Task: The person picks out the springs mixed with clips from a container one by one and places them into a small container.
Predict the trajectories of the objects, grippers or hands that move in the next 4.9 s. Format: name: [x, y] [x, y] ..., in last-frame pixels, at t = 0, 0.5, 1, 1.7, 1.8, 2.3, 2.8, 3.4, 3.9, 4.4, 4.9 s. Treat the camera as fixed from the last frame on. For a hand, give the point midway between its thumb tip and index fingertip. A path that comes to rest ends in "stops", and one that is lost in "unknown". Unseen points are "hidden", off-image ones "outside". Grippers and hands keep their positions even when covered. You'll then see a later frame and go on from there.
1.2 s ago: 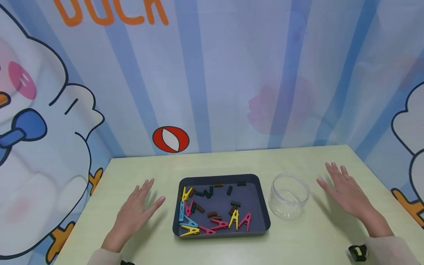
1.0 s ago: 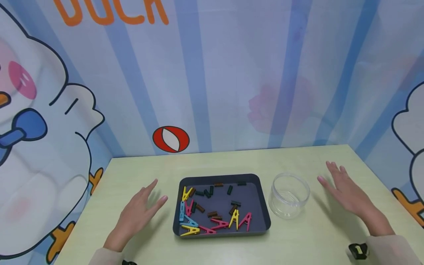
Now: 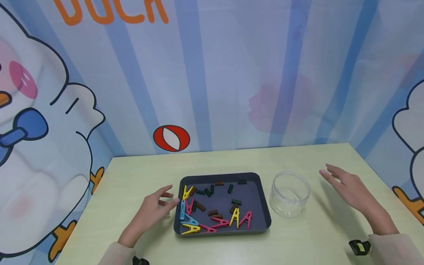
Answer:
right hand: [315, 165] [314, 167] [316, 170] [317, 177] [316, 179] [311, 185] [297, 193] [274, 200] [258, 198] [249, 190] [242, 186]

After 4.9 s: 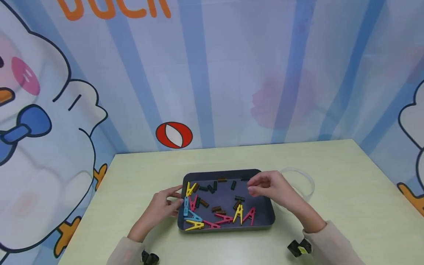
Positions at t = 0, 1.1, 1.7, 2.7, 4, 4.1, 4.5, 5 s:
dark green spring: [240, 198] [240, 198] [240, 198] [239, 196] [239, 193] [239, 193] [238, 191] [240, 186]
right hand: [246, 183] [237, 186] [236, 192] [236, 190] [235, 187] [235, 187] [236, 185] [238, 182]

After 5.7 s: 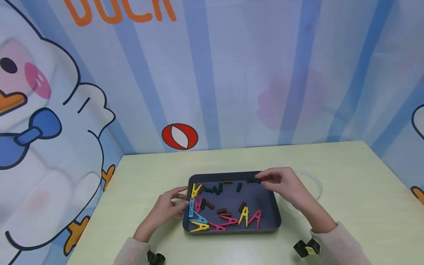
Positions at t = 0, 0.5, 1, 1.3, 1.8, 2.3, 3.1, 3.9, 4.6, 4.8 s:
dark green spring: [257, 180] [269, 178] [281, 177] [287, 176] [295, 178] [296, 180] [295, 212] stops
right hand: [255, 175] [265, 173] [276, 173] [282, 173] [289, 173] [290, 176] [290, 175] [284, 172] [270, 173] [265, 174]

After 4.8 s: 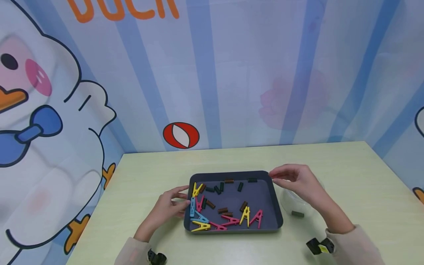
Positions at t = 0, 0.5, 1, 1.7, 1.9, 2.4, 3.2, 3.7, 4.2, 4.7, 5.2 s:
right hand: [267, 174] [255, 180] [249, 184] [245, 189] [244, 191] [241, 194] [239, 198] [239, 202] [239, 201] stops

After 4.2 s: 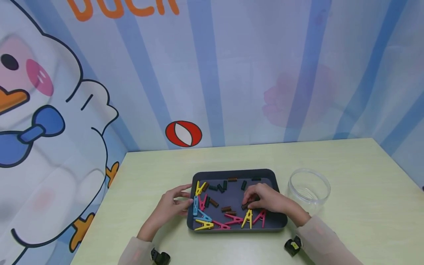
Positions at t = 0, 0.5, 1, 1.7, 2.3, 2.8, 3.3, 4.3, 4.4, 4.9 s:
brown spring: [246, 205] [246, 205] [247, 204] [249, 200] [251, 198] [255, 195] [261, 190] [282, 182] [284, 181] [296, 180]
right hand: [242, 200] [242, 199] [243, 197] [244, 196] [247, 194] [250, 192] [256, 187] [276, 179] [278, 179] [288, 177]

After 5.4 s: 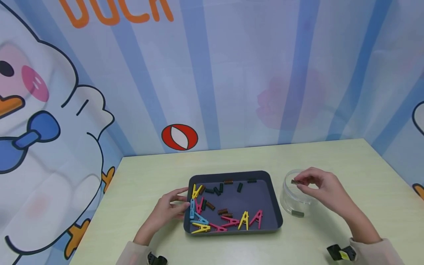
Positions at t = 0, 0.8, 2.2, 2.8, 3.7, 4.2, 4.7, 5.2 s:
brown spring: [296, 182] [283, 195] stops
right hand: [288, 178] [288, 178] [269, 178] [248, 189] [234, 199] [230, 201] [228, 205] [227, 206]

